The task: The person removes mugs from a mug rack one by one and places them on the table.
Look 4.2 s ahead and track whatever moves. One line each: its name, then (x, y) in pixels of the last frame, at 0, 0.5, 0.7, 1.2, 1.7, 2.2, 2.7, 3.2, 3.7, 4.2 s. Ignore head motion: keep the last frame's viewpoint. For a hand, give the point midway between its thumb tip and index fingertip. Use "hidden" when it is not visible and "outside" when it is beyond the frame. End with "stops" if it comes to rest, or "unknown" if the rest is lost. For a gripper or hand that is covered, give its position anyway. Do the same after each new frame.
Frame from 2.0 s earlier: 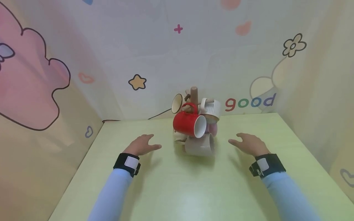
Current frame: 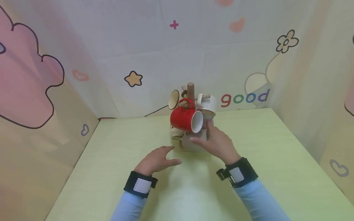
red mug: (186, 120) (186, 120) (187, 120) (187, 119) (186, 119) (184, 120) (185, 123) (190, 136) (188, 158) (187, 166)
left hand: (180, 152) (178, 153) (178, 153) (178, 154) (177, 155) (177, 155) (176, 155) (172, 150) (173, 151) (178, 166)
right hand: (199, 127) (195, 122) (195, 121) (190, 120) (190, 118) (190, 118) (193, 121) (195, 131) (187, 151) (187, 161)

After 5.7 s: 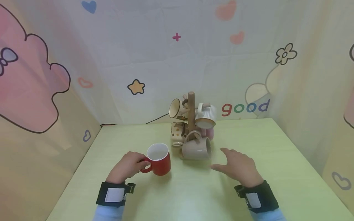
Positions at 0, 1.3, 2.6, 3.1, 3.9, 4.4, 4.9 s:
red mug: (159, 159) (116, 140) (114, 144) (116, 144) (112, 143) stops
left hand: (153, 161) (117, 146) (115, 147) (117, 136) (154, 123) (172, 107) (183, 98)
right hand: (216, 156) (234, 158) (233, 159) (233, 156) (224, 144) (197, 132) (185, 120)

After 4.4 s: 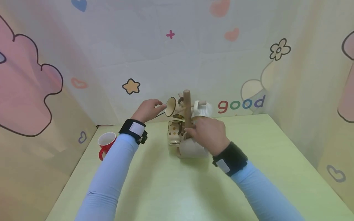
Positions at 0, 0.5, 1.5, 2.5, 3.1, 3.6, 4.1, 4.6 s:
cream spotted mug with brown handle: (175, 108) (175, 108) (175, 108) (175, 114) (178, 115) (181, 117) stops
left hand: (168, 106) (179, 96) unknown
right hand: (193, 130) (181, 119) (181, 118) (196, 111) (199, 106) (199, 102) (200, 100) (200, 98)

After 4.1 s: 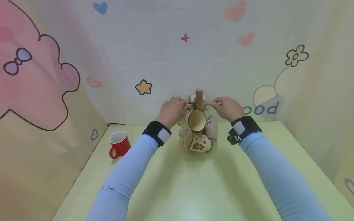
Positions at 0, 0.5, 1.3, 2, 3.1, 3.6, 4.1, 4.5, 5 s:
cream spotted mug with brown handle: (194, 120) (195, 120) (198, 121) (202, 121) (203, 121) (201, 120) stops
left hand: (189, 108) (190, 108) (191, 109) (196, 113) (199, 110) (191, 112) (171, 117) (165, 127) (165, 139)
right hand: (212, 104) (212, 102) (211, 100) (211, 97) (212, 97) (220, 100) (222, 107) (218, 120) (211, 126)

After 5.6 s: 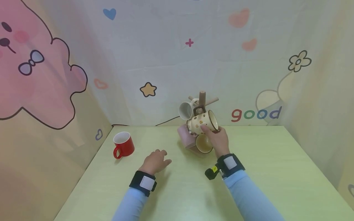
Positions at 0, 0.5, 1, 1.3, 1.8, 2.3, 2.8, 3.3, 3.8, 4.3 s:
cream spotted mug with brown handle: (203, 123) (204, 123) (206, 122) (207, 123) (207, 122) (209, 124) (211, 128) (211, 137) (206, 147) (202, 157)
left hand: (171, 155) (172, 157) (172, 158) (172, 158) (172, 159) (173, 159) (175, 162) (176, 163) (177, 163) (180, 163)
right hand: (208, 125) (207, 122) (209, 119) (211, 119) (212, 118) (213, 120) (215, 124) (215, 132) (208, 139) (203, 149)

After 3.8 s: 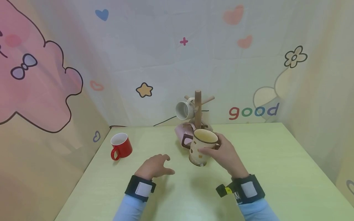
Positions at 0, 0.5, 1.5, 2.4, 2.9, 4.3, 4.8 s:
cream spotted mug with brown handle: (202, 147) (199, 157) (194, 170) (193, 170) (193, 171) (177, 166) (168, 158)
left hand: (175, 163) (177, 163) (184, 169) (186, 174) (185, 172) (171, 165) (164, 160)
right hand: (205, 138) (200, 148) (194, 163) (193, 163) (194, 163) (221, 160) (222, 164)

